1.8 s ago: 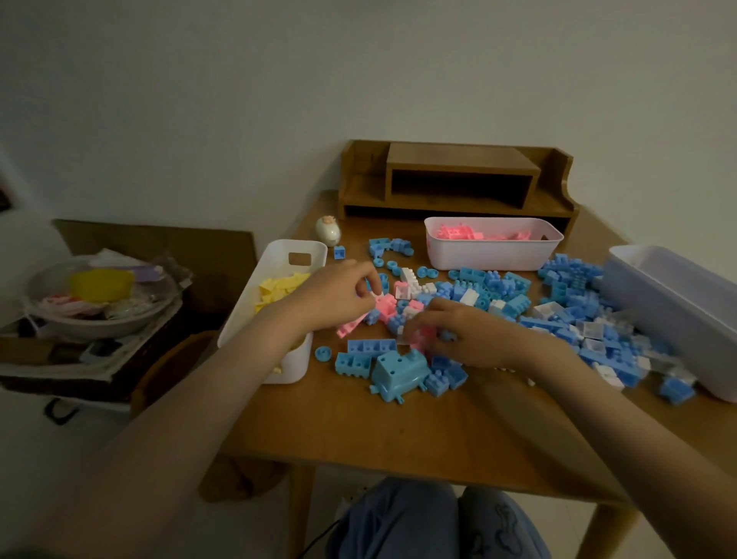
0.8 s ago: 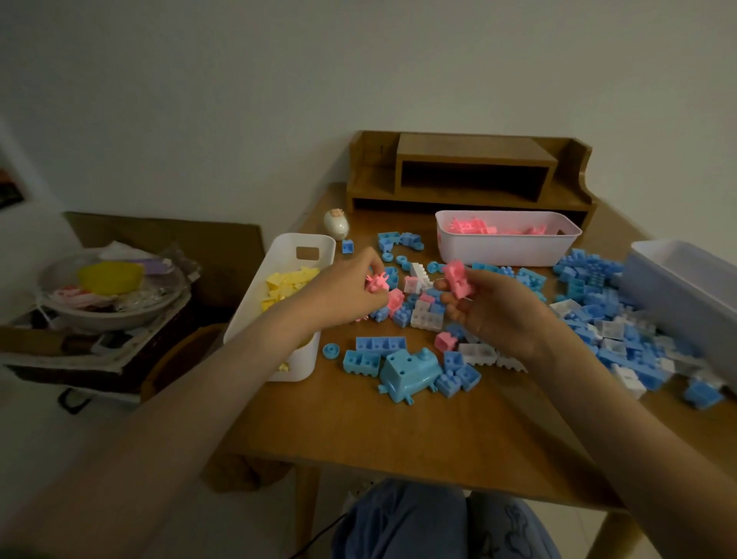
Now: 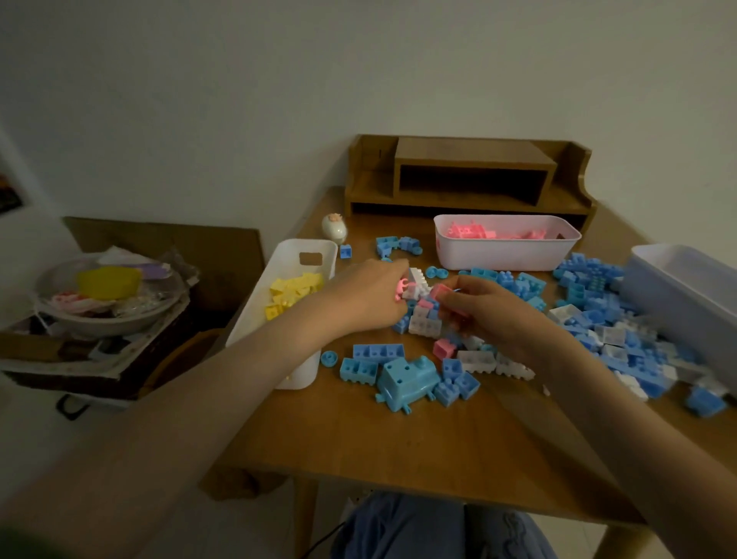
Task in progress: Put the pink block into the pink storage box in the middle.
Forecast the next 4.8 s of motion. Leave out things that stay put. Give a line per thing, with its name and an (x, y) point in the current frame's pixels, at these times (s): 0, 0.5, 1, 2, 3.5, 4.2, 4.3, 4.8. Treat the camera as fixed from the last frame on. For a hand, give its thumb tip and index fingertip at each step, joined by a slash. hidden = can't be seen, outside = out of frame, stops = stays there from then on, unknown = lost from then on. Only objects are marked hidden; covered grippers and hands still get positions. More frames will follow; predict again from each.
bunch of pink blocks: (401, 288) (474, 217) hidden hidden hidden hidden hidden hidden
pink blocks: (441, 295) (519, 219) hidden hidden hidden hidden hidden hidden
cluster of pink blocks: (390, 305) (390, 305) (390, 305) (389, 308) (399, 279) (485, 226) hidden hidden
small pink block: (443, 349) (443, 349) (443, 349) (450, 297) (449, 270) (513, 227) hidden hidden
left hand: (402, 296)/(400, 286) (458, 231)/(473, 209) (477, 219)/(484, 210) (386, 298)/(376, 303) (404, 273)/(402, 265) (487, 224)/(486, 217) (493, 228)/(489, 218) (421, 236)/(425, 236)
right hand: (436, 294)/(430, 298) (520, 214)/(518, 214) (497, 231)/(496, 199) (443, 294)/(437, 291) (443, 269)/(435, 260) (512, 221)/(509, 214) (513, 222)/(511, 216) (458, 233)/(450, 204)

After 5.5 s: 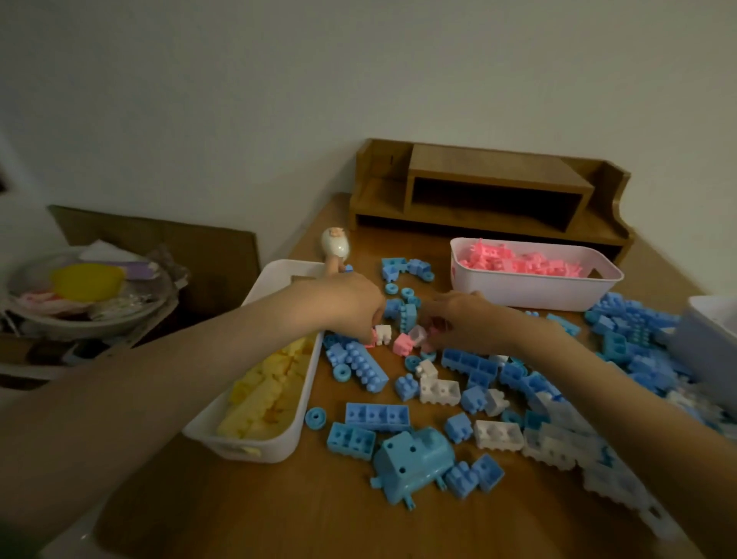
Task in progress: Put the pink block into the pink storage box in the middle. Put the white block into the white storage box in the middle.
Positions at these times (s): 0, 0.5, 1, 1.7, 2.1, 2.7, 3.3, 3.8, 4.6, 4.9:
white storage box: (711, 340) (711, 340) (711, 340) (711, 340) (711, 340) (711, 340) (711, 340) outside outside outside
small pink block: (372, 338) (377, 307) (416, 267) hidden hidden hidden hidden hidden hidden hidden
pair of small pink blocks: (404, 343) (408, 340) (432, 307) (556, 262) hidden hidden hidden hidden hidden hidden
left hand: (378, 329)/(365, 324) (383, 304)/(376, 297) (423, 262)/(415, 255) (501, 248)/(513, 246) (496, 241)/(506, 236) (506, 254)/(498, 232) (625, 372)/(617, 368) outside outside outside
right hand: (418, 339)/(415, 326) (393, 345)/(392, 330) (422, 309)/(415, 294) (553, 256)/(557, 256) (515, 269)/(532, 244) (524, 287)/(545, 239) (602, 385)/(602, 348) outside outside outside

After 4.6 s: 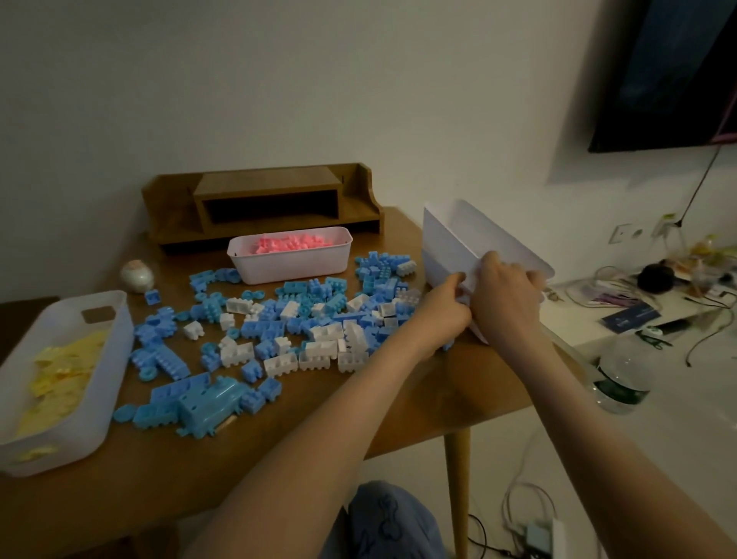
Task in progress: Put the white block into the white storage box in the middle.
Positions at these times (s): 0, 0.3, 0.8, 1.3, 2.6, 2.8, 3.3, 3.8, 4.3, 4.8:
pale pink storage box: (290, 256) (290, 256) (290, 256) (290, 256) (287, 252) (273, 250) (262, 251) stops
white storage box: (479, 254) (401, 222) (274, 241) (309, 199) (347, 196) (360, 208) (371, 203) (369, 216) (367, 227) (369, 227)
left hand: (466, 307)/(464, 272) (415, 283)/(387, 245) (283, 279)/(249, 256) (283, 241)/(274, 201) (290, 251)/(298, 249) (277, 249)/(285, 246) (313, 216)/(322, 184) (330, 227)/(339, 211) (334, 227)/(345, 224) (325, 245)/(344, 223)
right hand: (494, 276)/(487, 274) (441, 263)/(428, 252) (324, 262)/(316, 269) (359, 215)/(348, 216) (393, 211)/(382, 202) (400, 224)/(387, 210) (410, 222)/(395, 209) (404, 220)/(396, 211) (388, 236)/(380, 226) (390, 238)/(386, 230)

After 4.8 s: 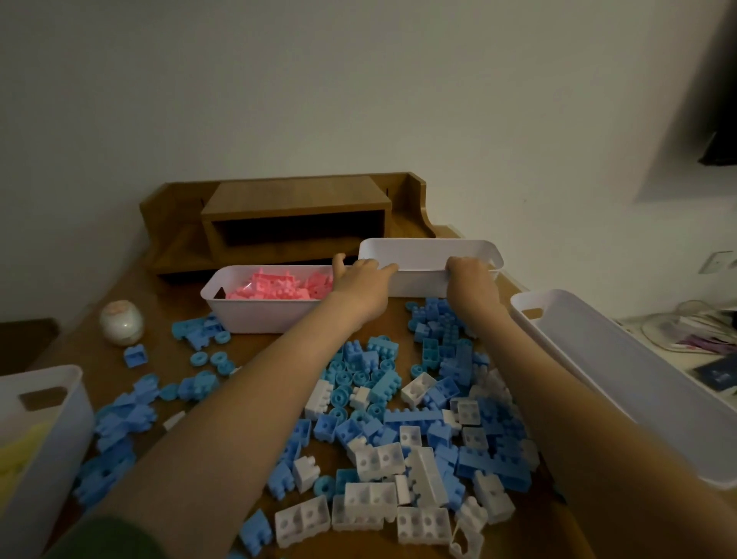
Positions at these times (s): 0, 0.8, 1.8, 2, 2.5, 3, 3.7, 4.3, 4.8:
pale pink storage box: (280, 299) (274, 304) (266, 316) stops
white storage box: (428, 265) (432, 271) (431, 299) stops
bunch of white blocks: (368, 503) (368, 503) (368, 503) (368, 503) (362, 469) (349, 426) (389, 270) hidden hidden
long white block: (426, 475) (426, 475) (426, 475) (426, 475) (402, 440) (388, 414) (421, 265) hidden hidden
left hand: (369, 288)/(395, 256) (386, 289)/(394, 296) (398, 352)/(408, 332) (403, 424)/(396, 415) (384, 463)/(375, 442) (358, 429)/(347, 419) (370, 284)/(377, 264) (386, 325)/(388, 269) (313, 511)/(319, 450)
right hand: (457, 280)/(450, 268) (459, 299)/(452, 279) (474, 348)/(459, 298) (455, 377)/(432, 362) (387, 433)/(379, 408) (369, 424)/(354, 412) (422, 291)/(413, 249) (394, 335)/(388, 293) (354, 557)/(371, 500)

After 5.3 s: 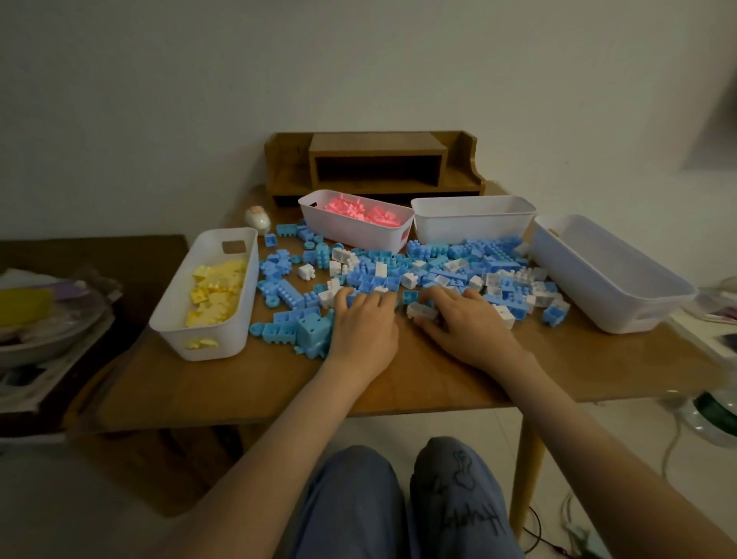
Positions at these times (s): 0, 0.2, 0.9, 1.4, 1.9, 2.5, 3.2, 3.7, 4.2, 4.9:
white studded blocks: hidden hidden hidden hidden (421, 275) (422, 239) (441, 160) hidden hidden hidden
handful of white blocks: (421, 311) (421, 312) (422, 312) (423, 312) (477, 283) (450, 284) (473, 199) hidden hidden hidden
left hand: (392, 306)/(394, 286) (396, 309)/(403, 287) (401, 307)/(409, 286) (410, 309)/(411, 303) (402, 282)/(414, 278) (420, 239)/(426, 242) (440, 162)/(439, 169) (453, 201)/(455, 203) (491, 289)/(488, 275) (418, 266)/(427, 252)
right hand: (414, 315)/(417, 297) (412, 318)/(415, 301) (414, 314)/(412, 293) (413, 318)/(415, 298) (479, 241)/(470, 249) (424, 247)/(416, 252) (461, 199)/(470, 185) (462, 208)/(471, 189) (521, 274)/(523, 259) (459, 240)/(451, 235)

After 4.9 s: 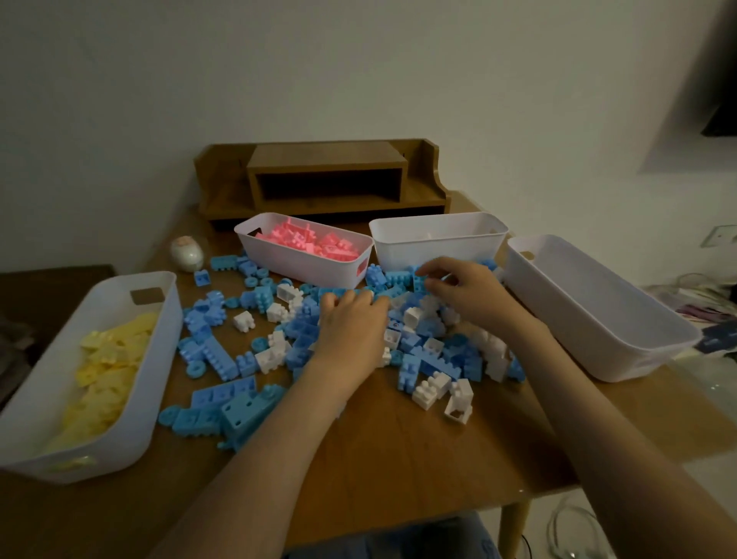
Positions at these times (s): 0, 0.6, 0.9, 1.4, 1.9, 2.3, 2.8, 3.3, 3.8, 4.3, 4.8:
small white blocks: hidden hidden hidden hidden hidden hidden (419, 303) (424, 296) (422, 303) (432, 317) (420, 295)
small white blocks: hidden hidden (397, 298) hidden hidden hidden (402, 330) (397, 315) (391, 302) (387, 304) (386, 296)
left hand: (379, 308)/(388, 290) (409, 318)/(410, 304) (397, 297)/(391, 282) (390, 297)/(384, 274) (392, 308)/(389, 302) (390, 303)/(384, 298) (404, 322)/(403, 314) (414, 314)/(400, 315) (399, 291)/(380, 282) (398, 296)/(380, 274) (391, 291)/(383, 272)
right hand: (425, 275)/(415, 268) (419, 261)/(416, 275) (429, 247)/(432, 251) (409, 290)/(399, 283) (412, 298)/(405, 290) (419, 303)/(404, 297) (406, 304)/(399, 292) (406, 297)/(410, 289) (402, 306)/(396, 299) (409, 328)/(404, 317) (395, 295)/(390, 279)

